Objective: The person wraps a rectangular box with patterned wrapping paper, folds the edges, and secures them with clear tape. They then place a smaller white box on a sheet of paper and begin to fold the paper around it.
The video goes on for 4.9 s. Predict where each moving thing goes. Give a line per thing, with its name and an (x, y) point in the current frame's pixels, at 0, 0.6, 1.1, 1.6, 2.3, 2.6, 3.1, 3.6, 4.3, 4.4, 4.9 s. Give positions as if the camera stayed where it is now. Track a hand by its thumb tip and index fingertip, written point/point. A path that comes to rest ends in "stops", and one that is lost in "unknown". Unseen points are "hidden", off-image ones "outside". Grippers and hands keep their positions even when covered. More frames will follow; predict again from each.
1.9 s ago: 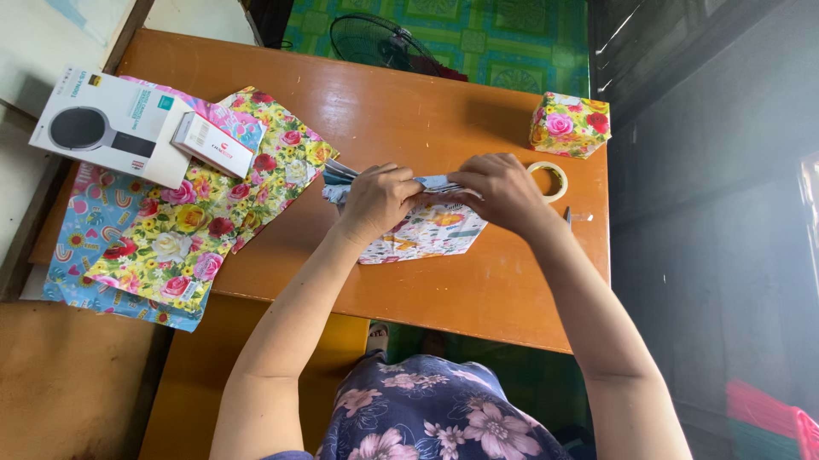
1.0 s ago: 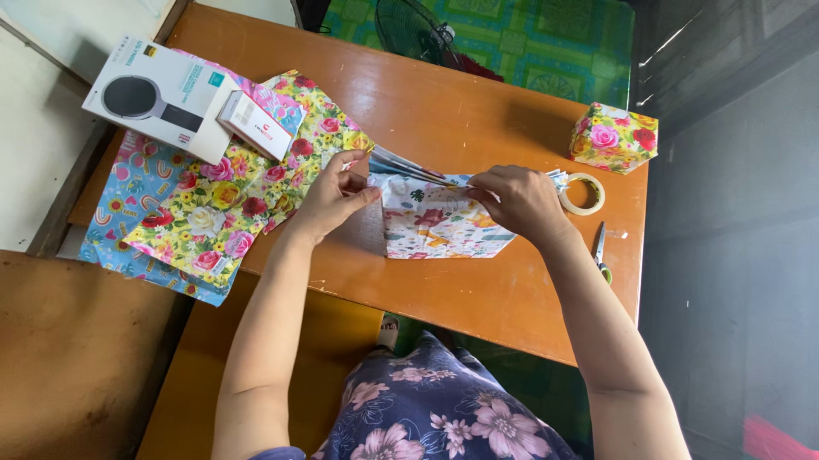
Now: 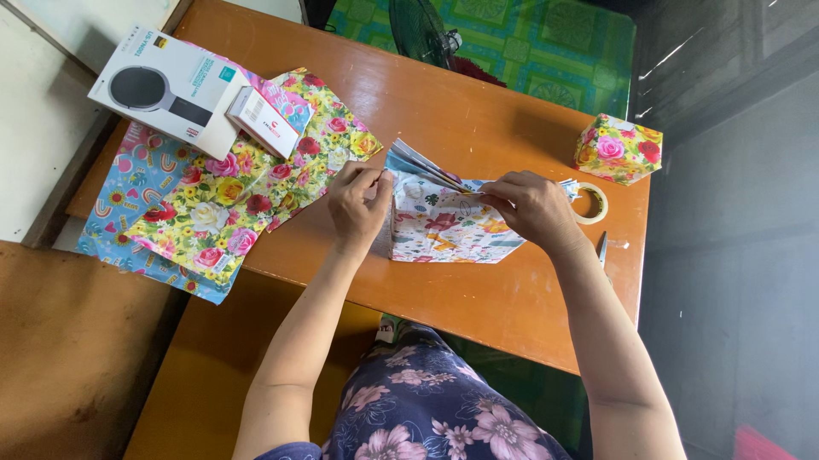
left hand: (388, 176)/(382, 181) (401, 178)/(406, 182) (374, 172)/(379, 174) (439, 213)/(435, 184) (414, 207)/(405, 192) (415, 202)/(405, 197) (386, 199)/(386, 194) (400, 184)/(383, 173) (440, 202)/(445, 200) (436, 202)/(442, 200) (449, 207)/(467, 188)
right hand: (483, 200)/(487, 190) (486, 201)/(488, 192) (487, 200)/(491, 195) (487, 203)/(490, 194) (488, 203)/(491, 195) (489, 202)/(493, 193) (489, 202)/(493, 193) (490, 205)/(492, 196) (481, 207)/(485, 198) (489, 207)/(485, 196) (498, 205)/(490, 199)

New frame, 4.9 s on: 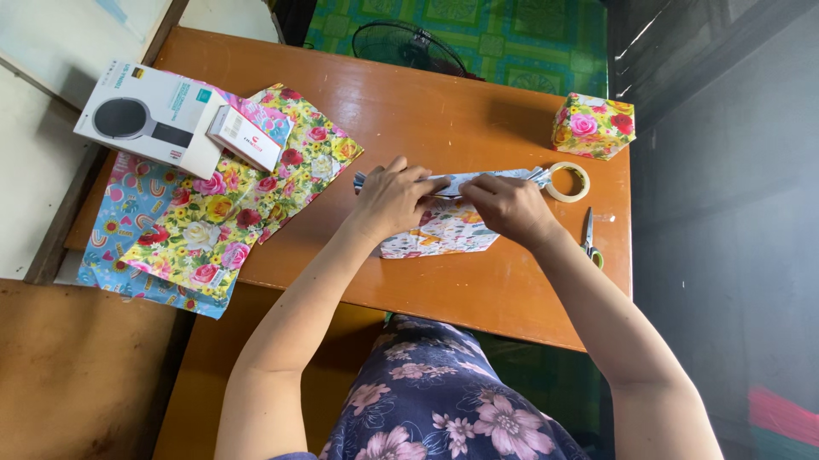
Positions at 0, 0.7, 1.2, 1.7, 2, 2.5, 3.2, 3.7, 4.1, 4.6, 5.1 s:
left hand: (430, 203)/(446, 182) (421, 198)/(446, 184) (448, 202)/(454, 179) (425, 205)/(449, 187) (426, 204)/(450, 187) (419, 205)/(448, 184) (416, 204)/(449, 186) (414, 203)/(458, 186) (415, 204)/(458, 187) (446, 229)/(461, 181) (441, 220)/(462, 179)
right hand: (477, 196)/(468, 191) (486, 198)/(480, 189) (478, 198)/(480, 189) (488, 201)/(475, 186) (496, 208)/(476, 188) (521, 199)/(499, 180) (533, 199)/(511, 182) (526, 193)/(515, 182) (515, 193)/(518, 171) (518, 191)/(515, 173) (517, 182)/(510, 180)

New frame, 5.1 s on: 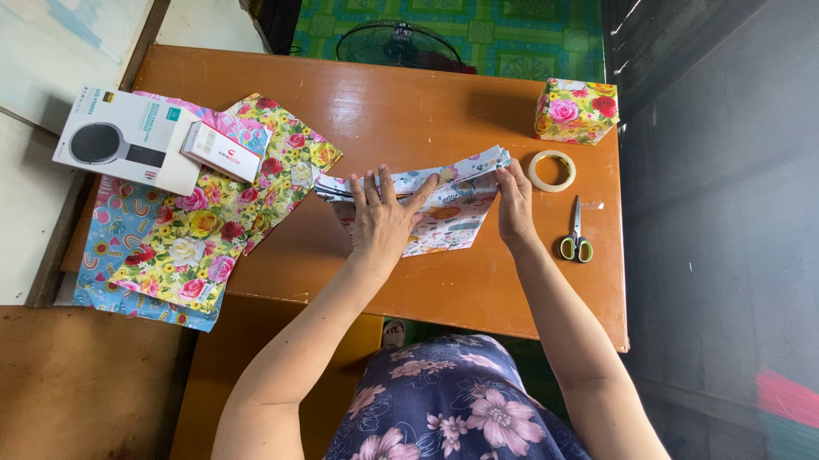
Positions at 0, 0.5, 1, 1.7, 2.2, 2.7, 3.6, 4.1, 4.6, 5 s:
left hand: (421, 216)/(436, 172) (415, 207)/(435, 171) (411, 202)/(425, 169) (335, 204)/(312, 175) (339, 194)/(338, 188) (328, 191)/(330, 188) (414, 210)/(407, 171) (414, 206)/(428, 178) stops
right hand: (498, 170)/(490, 168) (504, 176)/(506, 149) (425, 207)/(433, 163) (429, 211)/(430, 171) (428, 211)/(431, 169) (427, 211)/(429, 172) (448, 214)/(446, 171) (496, 176)/(503, 135) (492, 180)/(482, 156) (498, 174)/(510, 151)

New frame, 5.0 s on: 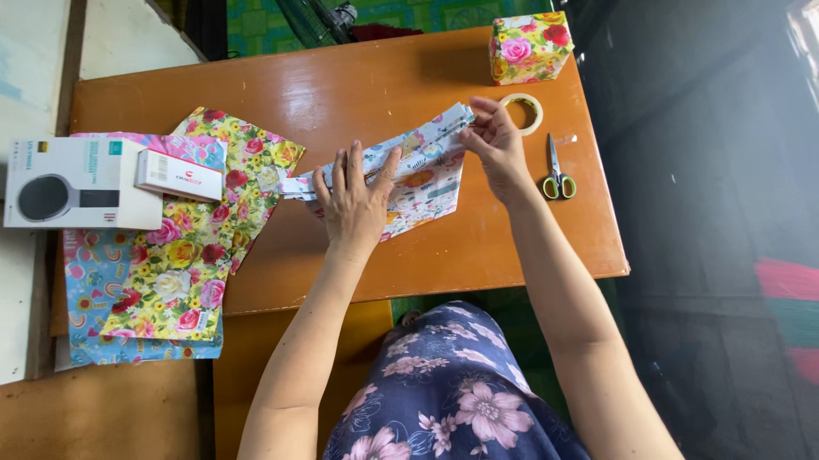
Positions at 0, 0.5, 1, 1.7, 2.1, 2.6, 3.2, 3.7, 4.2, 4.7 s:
box wrapped in white patterned paper: (394, 181) (397, 183) (405, 180) (412, 171) (413, 173) (408, 174) (405, 176) (404, 178) (404, 182) (396, 188)
roll of clear tape: (520, 114) (520, 114) (520, 114) (520, 114) (520, 114) (521, 113) (498, 125) (513, 127) (543, 104) (535, 170)
left hand: (388, 185)/(398, 149) (388, 184)/(399, 151) (395, 183)/(402, 150) (401, 179)/(403, 149) (402, 184)/(405, 151) (398, 182)/(403, 150) (396, 183)/(402, 152) (394, 186)/(400, 152) (397, 181)/(397, 155) (384, 179)/(378, 158)
right hand: (466, 133)/(473, 106) (461, 139)/(453, 124) (483, 138)/(472, 125) (551, 145)/(551, 136) (519, 143)/(514, 121) (528, 139)/(518, 129) (503, 132)/(515, 122) (518, 130)/(520, 129) (520, 90)/(515, 75) (518, 141)/(516, 122)

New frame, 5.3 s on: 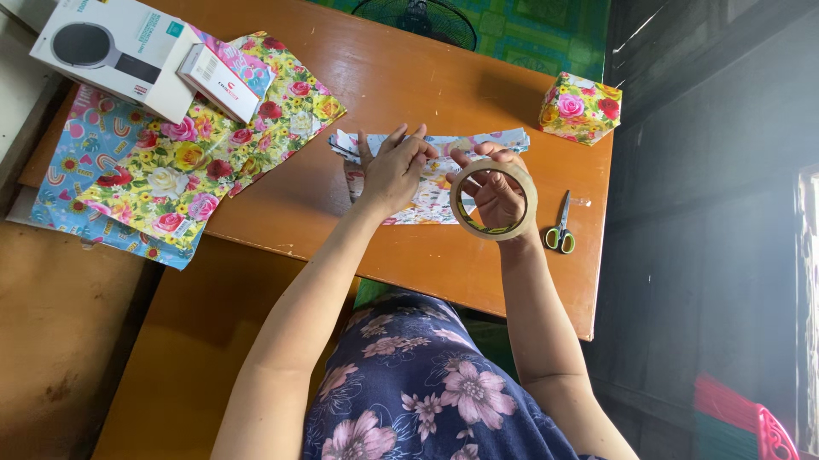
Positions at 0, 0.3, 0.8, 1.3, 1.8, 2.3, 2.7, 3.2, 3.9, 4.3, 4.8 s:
roll of clear tape: (493, 199) (473, 197) (458, 199) (435, 202) (440, 195) stops
left hand: (422, 155)/(431, 155) (423, 139)/(434, 160) (439, 153)/(433, 156) (430, 140)/(427, 148) (427, 136)/(425, 144) (428, 135)/(425, 141) (430, 132)/(426, 139) (429, 136)/(426, 143) stops
right hand: (496, 177)/(498, 160) (476, 178)/(480, 164) (449, 190)/(457, 169) (450, 202)/(442, 180) (429, 205)/(442, 171) (437, 204)/(437, 172) (444, 203)/(444, 166) (439, 205)/(441, 173) stops

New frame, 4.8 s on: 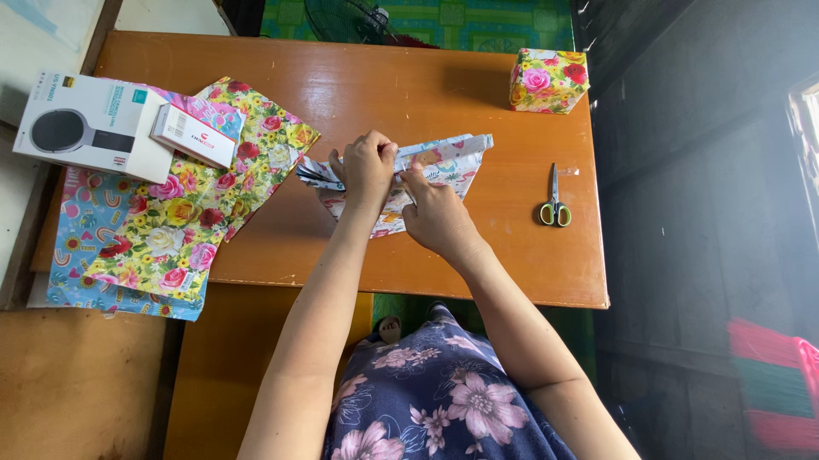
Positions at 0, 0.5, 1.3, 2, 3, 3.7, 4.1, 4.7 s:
roll of clear tape: (409, 195) (410, 194) (408, 204) (411, 217) (406, 220) stops
left hand: (393, 144)/(389, 148) (392, 142)/(393, 148) (399, 156)/(397, 149) (401, 155)/(396, 146) (376, 183)/(377, 178) (396, 199)/(395, 194) (403, 200)/(393, 191) (405, 199)/(392, 188)
right hand: (415, 209)/(405, 173) (415, 207)/(407, 173) (406, 214)/(403, 170) (406, 217)/(406, 185) (401, 215)/(408, 183) (463, 176)/(486, 115) (439, 182)/(448, 143) (449, 183)/(456, 138)

